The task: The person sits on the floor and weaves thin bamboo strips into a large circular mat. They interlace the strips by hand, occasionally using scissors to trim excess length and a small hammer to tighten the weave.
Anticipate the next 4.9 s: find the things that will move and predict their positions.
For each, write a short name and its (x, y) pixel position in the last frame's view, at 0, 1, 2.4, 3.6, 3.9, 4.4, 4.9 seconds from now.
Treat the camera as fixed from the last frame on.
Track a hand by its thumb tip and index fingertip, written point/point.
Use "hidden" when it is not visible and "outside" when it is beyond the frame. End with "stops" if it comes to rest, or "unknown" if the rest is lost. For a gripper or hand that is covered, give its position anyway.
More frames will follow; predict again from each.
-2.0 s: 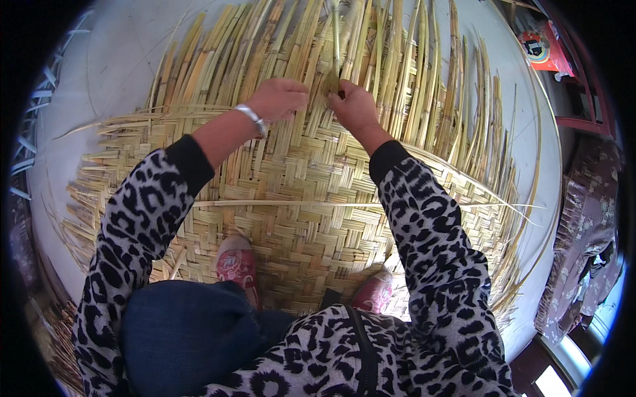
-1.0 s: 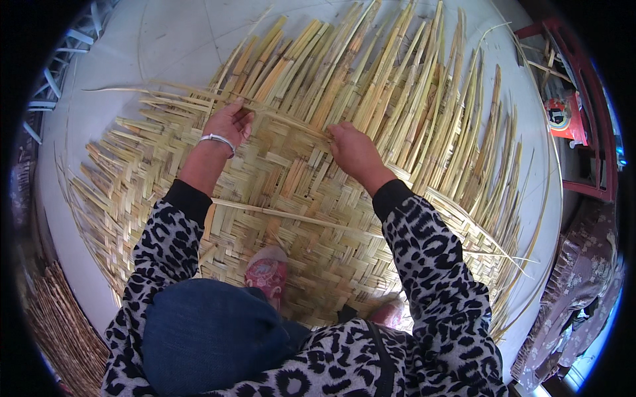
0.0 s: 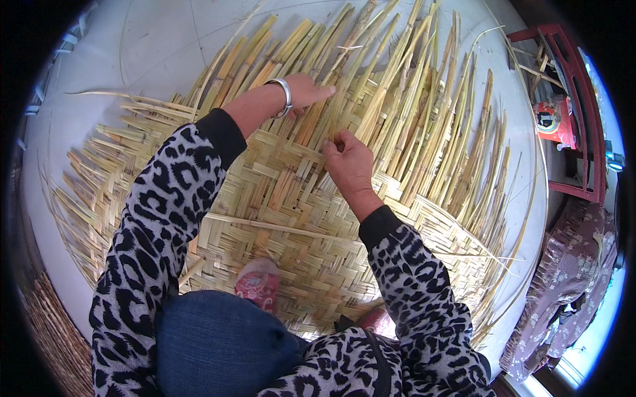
short flat bamboo strip: (350, 84) (247, 66) (248, 68) (287, 56) (320, 56) (222, 64) (187, 98)
left hand: (336, 99)/(308, 102) (285, 92)/(289, 87) (247, 94)/(255, 88) (276, 80)/(278, 86) (276, 76)/(286, 89) (255, 78)/(263, 73) (223, 102)/(226, 94)
right hand: (327, 143)/(334, 144) (321, 141)/(323, 136) (278, 123)/(285, 124) (286, 123)/(297, 128) (292, 122)/(297, 131) (276, 126)/(284, 120) (280, 125)/(283, 124)

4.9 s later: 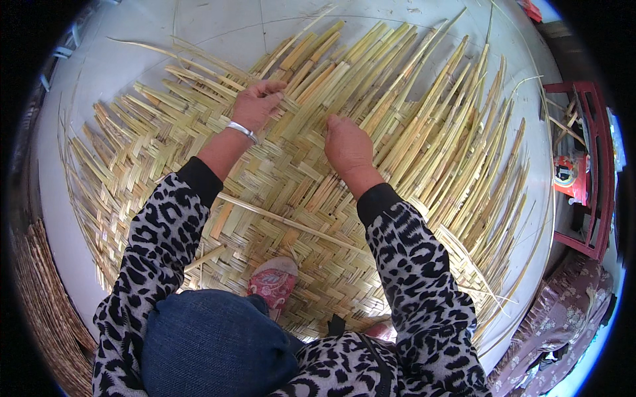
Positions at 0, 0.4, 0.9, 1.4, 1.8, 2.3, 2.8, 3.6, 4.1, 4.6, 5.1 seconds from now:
short flat bamboo strip: (248, 79) (234, 78) (264, 52) (306, 41) (318, 41) (326, 45) (327, 47) (264, 59) (248, 60) (222, 69) (209, 83)
left hand: (279, 94)/(283, 86) (258, 90)/(266, 80) (263, 78)/(271, 74) (287, 87)/(278, 80) (289, 96)/(278, 81) (291, 97)/(279, 79) (287, 93)/(274, 81) (276, 85)/(282, 82) (273, 84)/(277, 82) (252, 87)/(254, 81) (252, 114)/(241, 92)
right hand: (332, 131)/(334, 131) (294, 111)/(298, 103) (288, 102)/(295, 101) (297, 100)/(303, 102) (298, 100)/(303, 104) (300, 98)/(304, 104) (299, 99)/(302, 105) (288, 107)/(292, 105) (285, 112)/(289, 110) (293, 117)/(293, 107) (289, 137)/(286, 115)

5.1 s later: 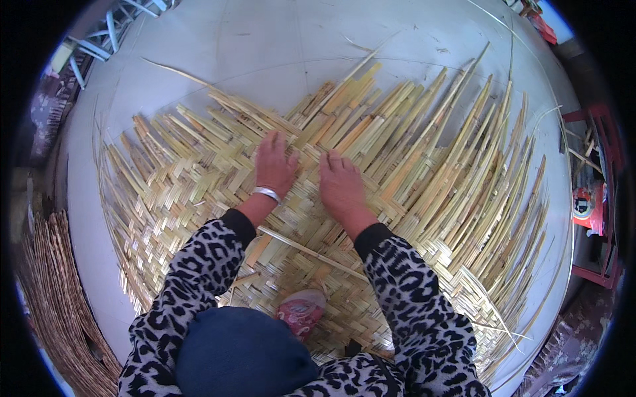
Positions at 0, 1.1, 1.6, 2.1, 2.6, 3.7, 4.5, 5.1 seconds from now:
long tapered bamboo strip: (485, 296) (485, 296) (495, 308) (496, 290) (517, 255) (499, 190) (499, 295) (501, 299)
left hand: (294, 152)/(284, 130) (347, 177)/(353, 163) (463, 280)/(472, 269) (468, 273)/(468, 264) (481, 269)/(476, 263) (484, 258)/(474, 257) (473, 273)/(470, 267) (486, 300)/(492, 290)
right hand: (328, 178)/(326, 157) (448, 346)/(454, 341) (430, 367)/(438, 361) (434, 363)/(439, 357) (463, 339)/(468, 333) (501, 253)/(499, 248) (495, 294)/(495, 289) (505, 311)/(506, 308)

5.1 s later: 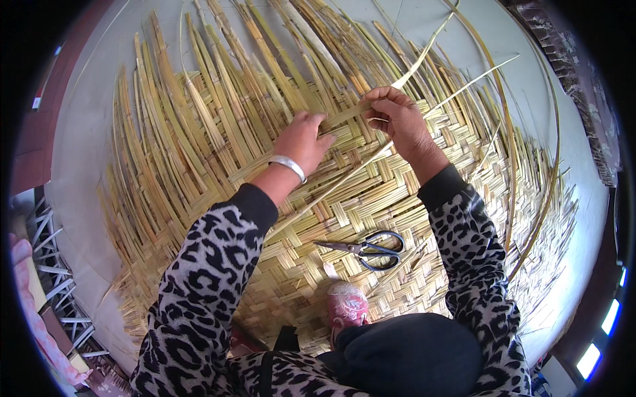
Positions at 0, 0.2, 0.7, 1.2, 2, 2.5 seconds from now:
long tapered bamboo strip: (399, 83) (382, 63) (254, 72) (264, 59) (396, 77) (434, 73)
left hand: (329, 135)/(320, 118) (330, 123)/(315, 125) (306, 119)/(302, 137) (309, 116)/(302, 134) (315, 124)/(313, 118) (343, 121)/(345, 110)
right hand: (375, 101)/(369, 98) (367, 90)/(360, 89) (319, 82)/(326, 77) (317, 81)/(326, 80) (362, 102)/(361, 96) (427, 77)/(421, 76)

